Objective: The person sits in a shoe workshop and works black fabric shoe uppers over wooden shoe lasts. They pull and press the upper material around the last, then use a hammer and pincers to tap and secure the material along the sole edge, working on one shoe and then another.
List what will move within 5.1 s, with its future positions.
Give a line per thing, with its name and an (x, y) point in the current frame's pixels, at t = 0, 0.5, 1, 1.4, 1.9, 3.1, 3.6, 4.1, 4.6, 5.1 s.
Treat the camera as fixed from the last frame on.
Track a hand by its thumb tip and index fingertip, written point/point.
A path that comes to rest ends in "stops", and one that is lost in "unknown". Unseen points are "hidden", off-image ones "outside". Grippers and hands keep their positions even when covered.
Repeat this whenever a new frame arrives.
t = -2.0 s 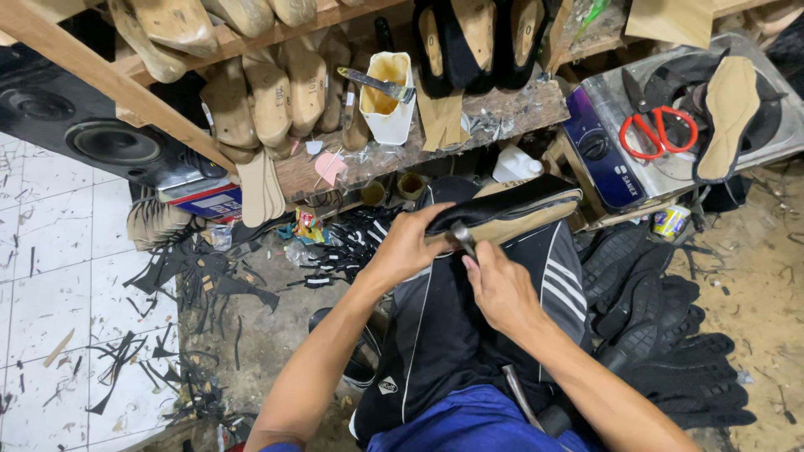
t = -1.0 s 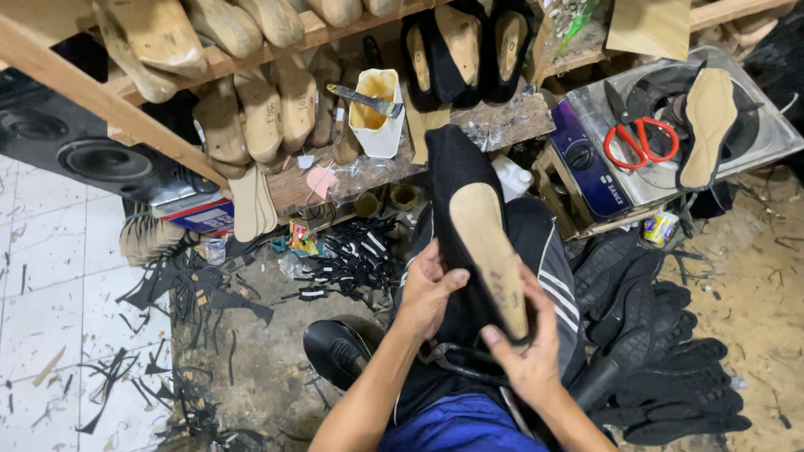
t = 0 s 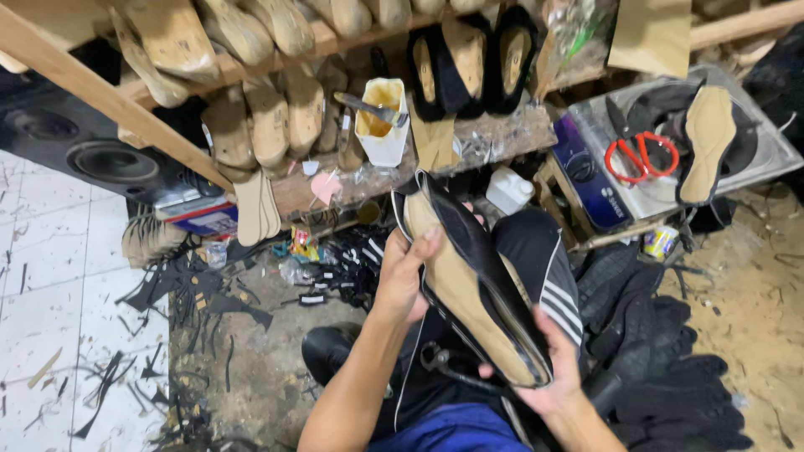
black shoe upper on wooden last: (471, 279) (458, 245) (538, 223) (539, 234) (530, 241) stops
metal pincers: (460, 368) (449, 361) (569, 304) (636, 222) (635, 238) (566, 269) (549, 253) (550, 253) (556, 251) (557, 249)
left hand: (434, 235)/(442, 210) (464, 223)/(455, 197) (547, 248)/(553, 195) (536, 239)/(541, 204) (533, 250)/(536, 213) (525, 259)/(540, 212) (513, 250)/(529, 209) (521, 241)/(532, 211) (525, 237)/(535, 213) (526, 233)/(536, 211)
right hand: (544, 314)/(501, 304) (460, 364)/(461, 345) (541, 315)/(540, 312) (563, 235)/(596, 236) (577, 258)/(594, 260) (555, 297)/(561, 282) (557, 287)/(560, 273) (562, 284)/(565, 272) (566, 286)/(570, 276) (569, 283)/(572, 272)

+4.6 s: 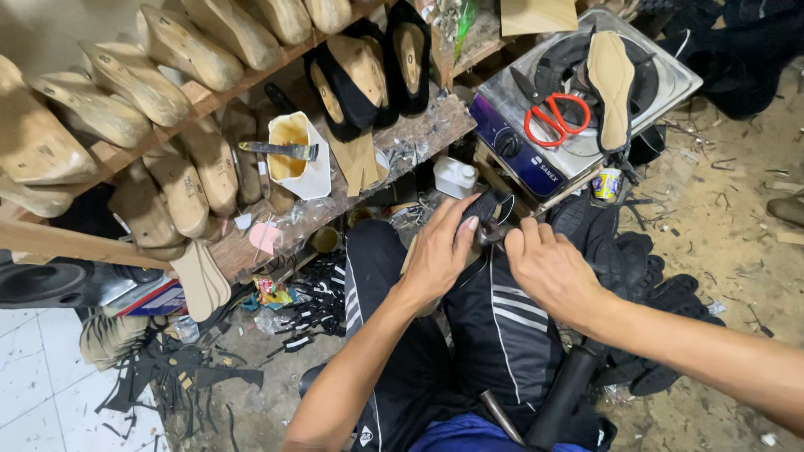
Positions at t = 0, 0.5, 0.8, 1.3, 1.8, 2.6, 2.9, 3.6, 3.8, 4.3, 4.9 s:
black shoe upper on wooden last: (481, 218) (481, 223) (473, 242) (465, 255) (464, 258) (461, 265) (441, 270) (460, 286) (459, 289) (460, 294) (462, 296)
metal pincers: (499, 234) (499, 232) (503, 229) (503, 233) (504, 238) (487, 300) (491, 415) stops
black-handled cobbler's hammer: (563, 394) (563, 394) (563, 394) (563, 394) (563, 394) (563, 394) (572, 400) (633, 278) (494, 259) (503, 254) (487, 281)
left hand: (472, 223)/(475, 197) (472, 219)/(476, 195) (473, 217)/(478, 195) (478, 217)/(481, 199) (478, 217)/(484, 200) (483, 218)/(483, 211) (441, 203)/(454, 206) (468, 250)/(471, 225) (467, 248)/(467, 221) (468, 248)/(467, 218) (408, 208)/(471, 209)
right hand: (526, 255)/(526, 245) (527, 252)/(527, 241) (518, 249)/(525, 236) (511, 252)/(525, 240) (500, 256)/(518, 244) (488, 321)/(504, 314) (561, 408)/(531, 372) (588, 303)/(589, 274) (492, 285)/(491, 255) (498, 269)/(497, 254) (496, 288)/(506, 271)

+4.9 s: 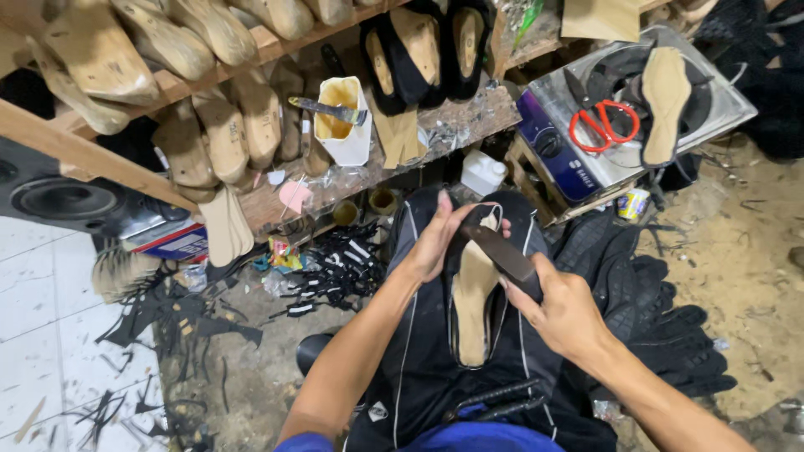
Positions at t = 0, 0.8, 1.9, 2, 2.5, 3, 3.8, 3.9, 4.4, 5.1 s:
black shoe upper on wooden last: (475, 289) (477, 290) (473, 296) (470, 295) (468, 196) (468, 212) (464, 215) (472, 222) (485, 231) (458, 220)
metal pincers: (498, 401) (498, 401) (498, 401) (498, 401) (461, 405) (498, 318) (526, 226) (525, 245) (532, 229) (486, 215)
black-handled cobbler's hammer: (515, 269) (521, 271) (572, 340) (574, 393) (574, 414) stops
left hand: (437, 193)/(498, 206) (438, 196)/(497, 209) (483, 250)/(486, 227) (479, 248)/(479, 232) (479, 178)/(463, 148) (449, 180)/(467, 158) (444, 191)/(456, 164) (457, 199)/(469, 171) (473, 216)/(484, 186) (445, 200)/(457, 172)
right hand: (510, 286)/(523, 271) (509, 291)/(511, 269) (563, 342)/(553, 335) (582, 384)/(570, 367) (469, 404)/(471, 382) (494, 316)/(479, 309) (513, 237)/(518, 228) (520, 265)/(508, 253) (557, 272)/(544, 235) (481, 240)/(500, 224)

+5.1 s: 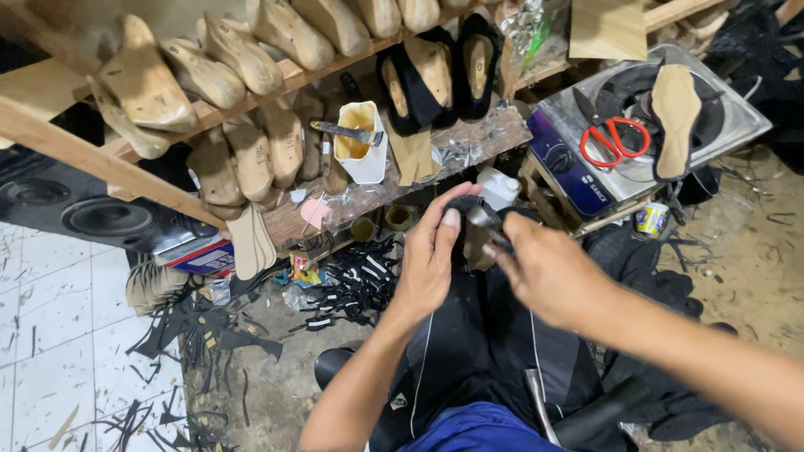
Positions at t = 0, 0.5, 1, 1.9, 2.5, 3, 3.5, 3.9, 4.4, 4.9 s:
black shoe upper on wooden last: (470, 234) (468, 237) (476, 239) (466, 244) (467, 250) (466, 251) (462, 256) (456, 259) (454, 259) (446, 260)
metal pincers: (492, 226) (513, 233) (526, 202) (484, 255) (481, 267) (480, 276) (481, 283) (468, 291) (472, 297) (455, 301)
left hand: (457, 214)/(469, 187) (453, 219)/(455, 165) (460, 224)/(454, 165) (455, 240)/(451, 176) (449, 250)/(449, 186) (447, 260)/(449, 191) (450, 262)/(450, 199) (441, 268)/(441, 207) (439, 272)/(437, 210) (429, 276)/(428, 233)
right hand: (494, 253)/(512, 238) (501, 266)/(509, 253) (502, 234)/(509, 218) (506, 278)/(505, 263) (504, 292)/(506, 277) (499, 304)/(497, 284) (476, 309)/(488, 297) (480, 314)/(479, 300) (457, 318)/(460, 316) (446, 318)/(459, 316)

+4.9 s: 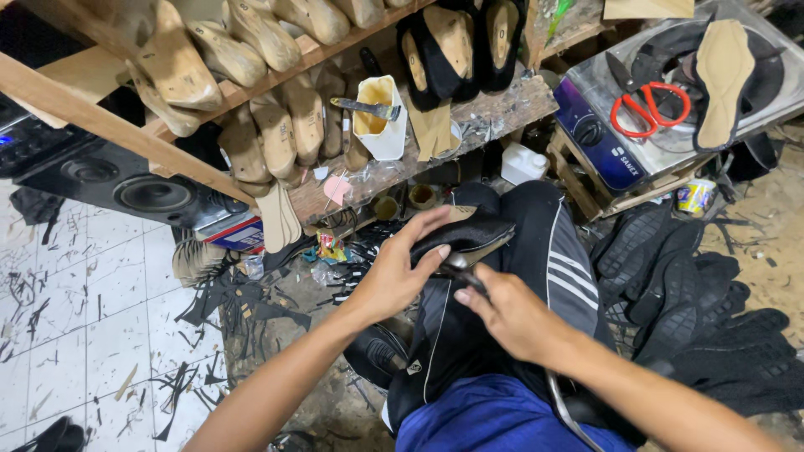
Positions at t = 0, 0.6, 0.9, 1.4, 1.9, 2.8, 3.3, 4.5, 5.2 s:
black shoe upper on wooden last: (462, 237) (450, 231) (487, 269) (501, 274) (502, 283) (504, 287) (505, 288) (497, 290) (470, 221)
metal pincers: (469, 277) (470, 382) stops
black-handled cobbler's hammer: (595, 409) (595, 409) (589, 420) (695, 350) (523, 229) (593, 313) (534, 258) (594, 231) (505, 188)
left hand: (444, 253)/(444, 210) (430, 243)/(443, 215) (504, 230)/(504, 207) (488, 174)/(528, 216) (482, 180)/(529, 221) (491, 185)/(529, 221) (494, 188)/(530, 220) (501, 249)/(503, 233) (473, 213)/(467, 179)
right hand: (461, 295)/(475, 293) (556, 372)/(543, 332) (622, 428)/(592, 389) (656, 380)/(634, 321) (538, 270)/(550, 251) (569, 307)/(576, 295) (552, 289)/(566, 265) (615, 270)/(613, 286) (550, 228)/(556, 215)

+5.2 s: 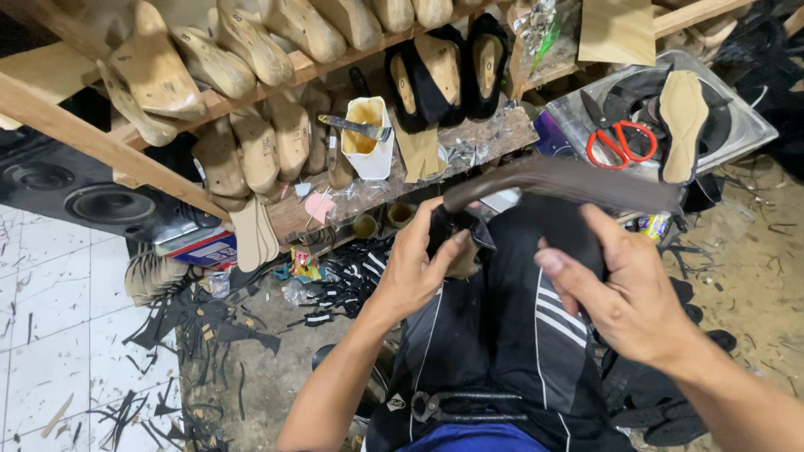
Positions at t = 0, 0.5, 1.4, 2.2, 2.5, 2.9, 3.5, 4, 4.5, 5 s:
black shoe upper on wooden last: (460, 244) (448, 239) (449, 232) (419, 219) (465, 248) (522, 245) (497, 248) (486, 245) (489, 268) (494, 283)
black-handled cobbler's hammer: (563, 221) (530, 203) (553, 187) (565, 355) (589, 412) stops
left hand: (463, 236)/(458, 202) (441, 225)/(435, 194) (436, 217)/(428, 189) (400, 197)/(401, 196) (403, 207)/(447, 192) (476, 242)/(481, 208) (482, 288)/(481, 226) (472, 284)/(459, 228) (470, 274)/(478, 259) (507, 297)/(496, 215)
right hand: (541, 253)/(545, 240) (515, 239)/(514, 244) (515, 233)/(512, 244) (568, 376)/(562, 351) (599, 349)/(594, 327) (530, 329)/(556, 282) (475, 343)/(521, 298) (480, 368)/(512, 335) (510, 384)/(509, 374) (495, 286)/(495, 225)

